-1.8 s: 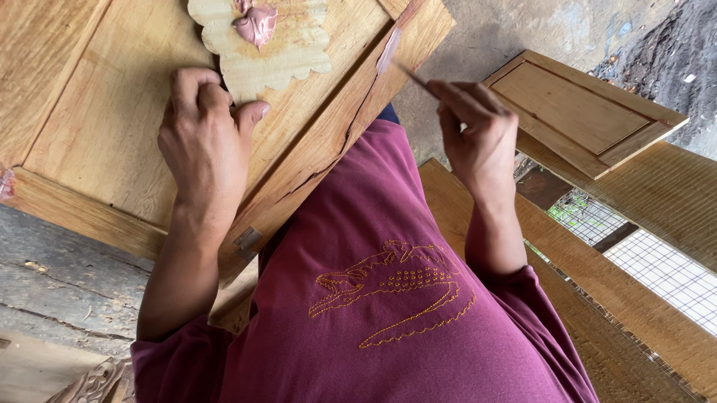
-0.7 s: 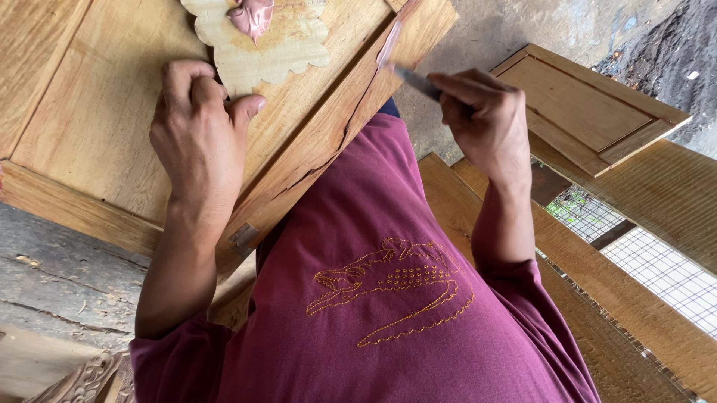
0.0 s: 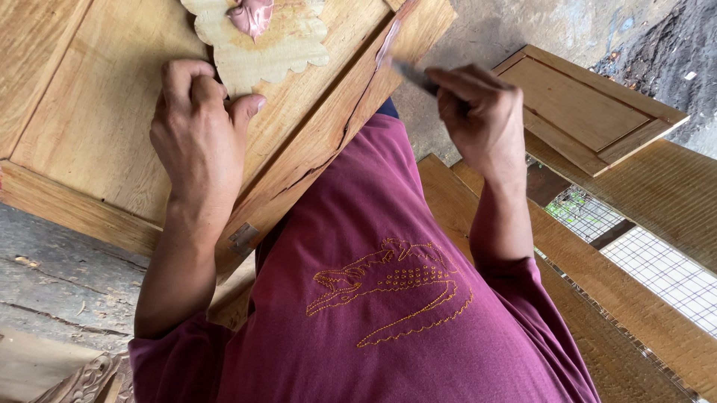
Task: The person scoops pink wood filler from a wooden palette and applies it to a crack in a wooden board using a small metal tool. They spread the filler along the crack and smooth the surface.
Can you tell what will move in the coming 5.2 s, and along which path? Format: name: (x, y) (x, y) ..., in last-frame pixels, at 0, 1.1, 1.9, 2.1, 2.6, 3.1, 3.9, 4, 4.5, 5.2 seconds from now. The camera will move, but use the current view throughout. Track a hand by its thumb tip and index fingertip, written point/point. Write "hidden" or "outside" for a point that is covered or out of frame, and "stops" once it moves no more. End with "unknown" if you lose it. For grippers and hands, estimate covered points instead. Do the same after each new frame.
small metal knife with dark handle: (421, 81) (424, 62) (435, 83) (427, 97) (300, 112) (289, 111) (408, 115) (405, 115) (396, 112) (405, 109)
left hand: (258, 105)/(220, 103) (259, 104)/(217, 101) (255, 129)/(226, 135) (260, 139)/(228, 142) (259, 140)/(232, 143) (261, 135)/(233, 136) (266, 134)/(228, 132) stops
right hand: (446, 80)/(431, 76) (449, 70)/(431, 62) (448, 93)/(441, 73) (437, 105)/(432, 88) (323, 131)/(302, 116) (313, 122)/(291, 110) (413, 131)/(413, 111) (410, 131)/(407, 110) (403, 136)/(393, 120) (412, 130)/(403, 116)

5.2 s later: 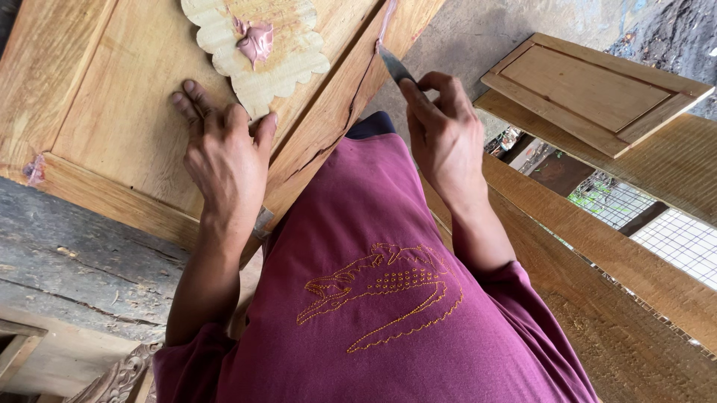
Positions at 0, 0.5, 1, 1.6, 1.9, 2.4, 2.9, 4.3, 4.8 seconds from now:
small metal knife with dark handle: (404, 79) (411, 77) (388, 92) (398, 87) (388, 92) (399, 90) (406, 79) (404, 75) (393, 102)
right hand: (413, 101)/(403, 87) (420, 101)/(413, 81) (390, 121)/(386, 95) (407, 113)/(398, 92) (392, 122)/(387, 94) (408, 108)/(397, 94) (414, 102)/(405, 88) (415, 97)/(406, 77) (402, 125)/(392, 110)

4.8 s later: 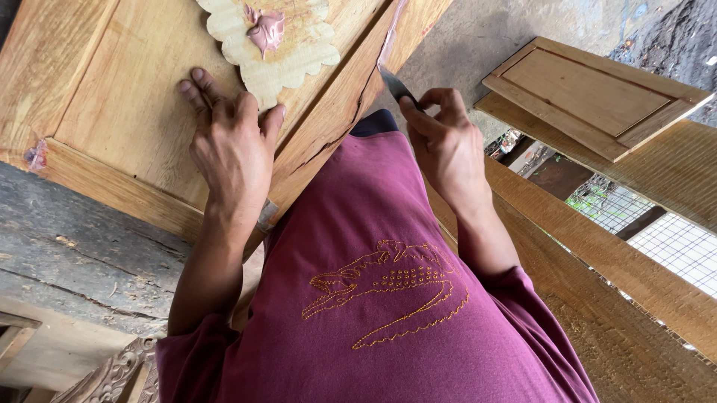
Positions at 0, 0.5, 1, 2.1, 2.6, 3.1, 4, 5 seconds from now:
small metal knife with dark handle: (402, 95) (406, 87) (421, 78) (406, 86) (425, 65) (418, 85) (409, 88) (303, 78)
right hand: (411, 119)/(401, 103) (416, 107)/(406, 90) (426, 96)/(417, 82) (420, 105)/(410, 91) (447, 69)/(434, 61) (440, 79)/(426, 73) (431, 88)/(417, 78) (325, 94)/(307, 74)

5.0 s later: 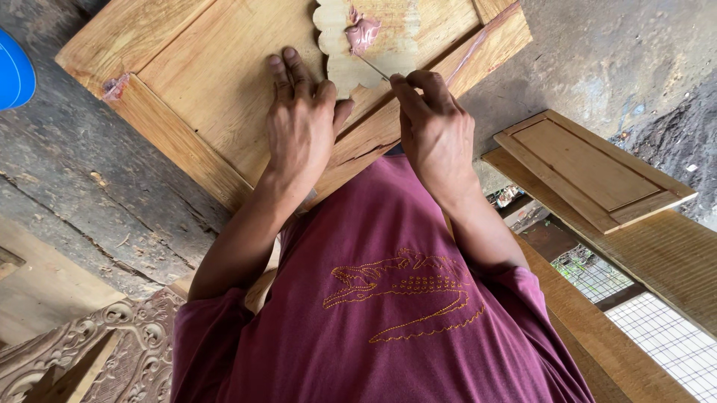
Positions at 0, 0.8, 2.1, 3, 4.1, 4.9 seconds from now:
small metal knife with dark handle: (390, 79) (413, 101) (484, 111) (458, 111) (464, 113) (444, 119)
right hand: (404, 98)/(395, 76) (436, 119)/(431, 102) (487, 130)/(490, 106) (458, 141)/(459, 119) (465, 131)/(465, 116) (439, 148)/(442, 125)

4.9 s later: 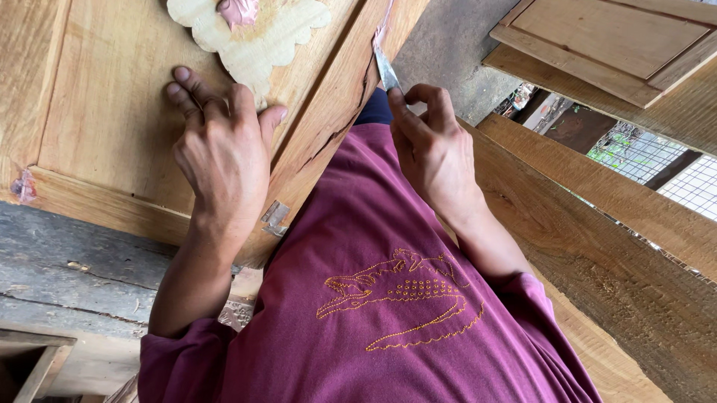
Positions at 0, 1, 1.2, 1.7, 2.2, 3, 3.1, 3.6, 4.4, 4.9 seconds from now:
small metal knife with dark handle: (391, 83) (409, 68) (412, 72) (413, 70) (409, 67) (407, 71) (406, 74) (411, 66) (428, 54) (418, 69)
right hand: (397, 120)/(390, 91) (420, 97)/(411, 79) (422, 94)/(412, 81) (420, 91)/(413, 77) (418, 91)/(411, 76) (418, 100)/(411, 86) (418, 97)/(411, 85) (424, 90)/(415, 74) (445, 65)/(436, 52) (440, 71)/(428, 60)

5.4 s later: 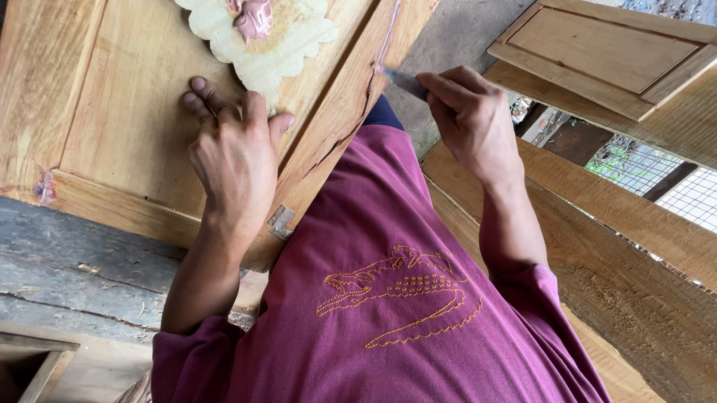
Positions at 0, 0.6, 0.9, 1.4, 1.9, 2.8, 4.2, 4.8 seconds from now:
small metal knife with dark handle: (411, 85) (409, 84) (450, 55) (443, 2) outside (439, 1) outside (458, 6)
right hand: (430, 85)/(421, 76) (432, 81)/(421, 72) (459, 69)/(460, 53) (458, 27)/(448, 1) (465, 24)/(457, 6) (458, 30)/(447, 3) outside (483, 7)/outside

